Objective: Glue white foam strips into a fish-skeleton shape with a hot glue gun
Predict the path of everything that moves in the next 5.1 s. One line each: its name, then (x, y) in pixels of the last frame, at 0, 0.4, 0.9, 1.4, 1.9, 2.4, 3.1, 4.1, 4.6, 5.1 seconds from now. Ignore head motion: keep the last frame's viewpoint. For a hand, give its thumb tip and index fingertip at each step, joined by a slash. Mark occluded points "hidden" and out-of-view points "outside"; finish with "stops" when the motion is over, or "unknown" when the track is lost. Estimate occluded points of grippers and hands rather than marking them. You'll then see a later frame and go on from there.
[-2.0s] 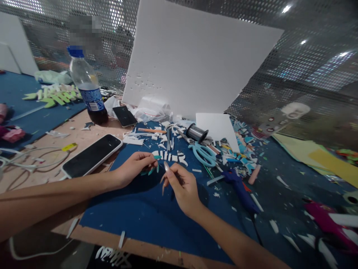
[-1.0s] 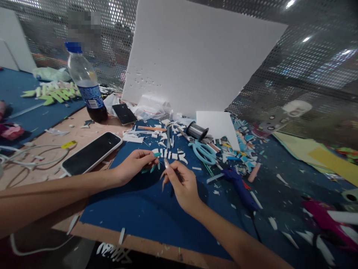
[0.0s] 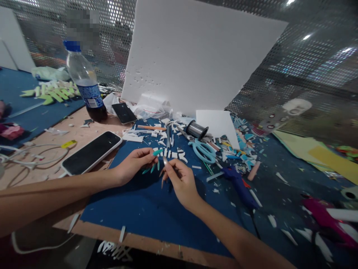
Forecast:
left hand: (158, 154)/(153, 163) (160, 156)/(152, 166) (162, 166)/(155, 177) (158, 153)/(153, 164) (157, 152)/(150, 165) (157, 152)/(149, 165) (157, 153)/(149, 165) (155, 153)/(149, 167) (157, 156)/(149, 168) (156, 158)/(148, 168)

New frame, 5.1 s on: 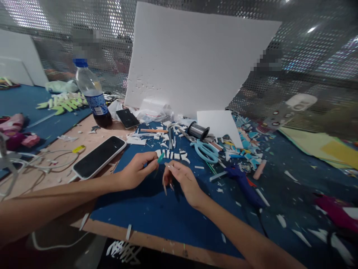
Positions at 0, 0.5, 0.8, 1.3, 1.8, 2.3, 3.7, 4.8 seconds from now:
left hand: (159, 159)/(151, 168) (158, 165)/(150, 162) (151, 165)/(154, 166) (158, 166)/(152, 165) (153, 167)/(154, 168) (160, 152)/(153, 164) stops
right hand: (171, 164)/(166, 177) (177, 157)/(176, 173) (176, 157)/(174, 173) (174, 159)/(173, 173) (175, 158)/(173, 173) (173, 164)/(170, 178) (169, 168)/(166, 183) (168, 166)/(166, 180)

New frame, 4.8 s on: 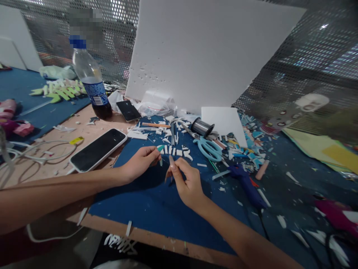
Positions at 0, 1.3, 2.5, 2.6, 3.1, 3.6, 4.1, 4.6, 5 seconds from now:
left hand: (163, 149)/(157, 160) (163, 150)/(161, 161) (169, 159)/(163, 169) (168, 156)/(161, 167) (165, 150)/(154, 160) stops
right hand: (172, 164)/(169, 178) (169, 158)/(168, 172) (174, 157)/(171, 171) (178, 153)/(175, 167) (176, 155)/(175, 170) stops

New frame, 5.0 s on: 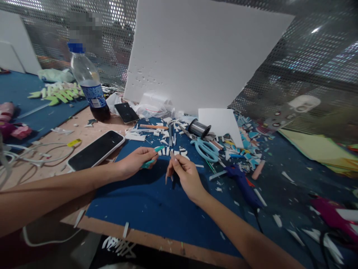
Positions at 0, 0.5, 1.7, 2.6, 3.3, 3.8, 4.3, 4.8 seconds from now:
left hand: (160, 150)/(151, 161) (161, 151)/(151, 161) (160, 151)/(151, 161) (160, 151)/(150, 161) (160, 152)/(153, 162) (162, 152)/(154, 163) (165, 156)/(158, 166) (162, 148)/(155, 161)

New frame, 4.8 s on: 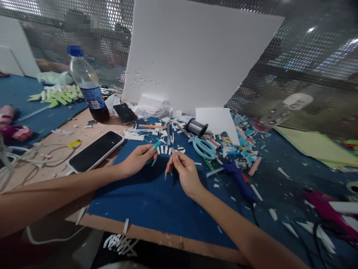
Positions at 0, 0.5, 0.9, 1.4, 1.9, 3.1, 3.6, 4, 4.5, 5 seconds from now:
left hand: (160, 146)/(154, 159) (159, 146)/(153, 159) (160, 146)/(153, 160) (161, 148)/(153, 160) (159, 150)/(153, 161) (159, 157)/(153, 164) (162, 161)/(155, 160) (156, 162)/(153, 163) (154, 162)/(153, 164) (159, 154)/(151, 162)
right hand: (172, 153)/(171, 166) (171, 154)/(169, 167) (170, 154)/(168, 167) (169, 155)/(167, 169) (165, 157)/(166, 171) (171, 157)/(164, 169) (171, 154)/(172, 164) (174, 151)/(173, 163) (175, 151)/(173, 161) (177, 152)/(175, 161)

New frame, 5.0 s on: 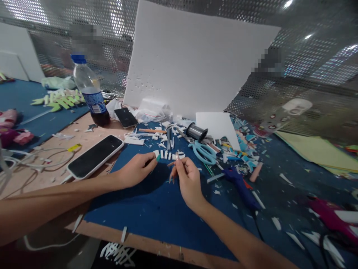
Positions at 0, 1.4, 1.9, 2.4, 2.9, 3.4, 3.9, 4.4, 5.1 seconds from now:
right hand: (177, 158)/(174, 166) (171, 166)/(172, 176) (171, 165)/(172, 176) (169, 164)/(171, 175) (168, 163)/(171, 174) (165, 162)/(166, 173) (172, 157)/(170, 168) (170, 163)/(169, 173) (169, 164)/(169, 174)

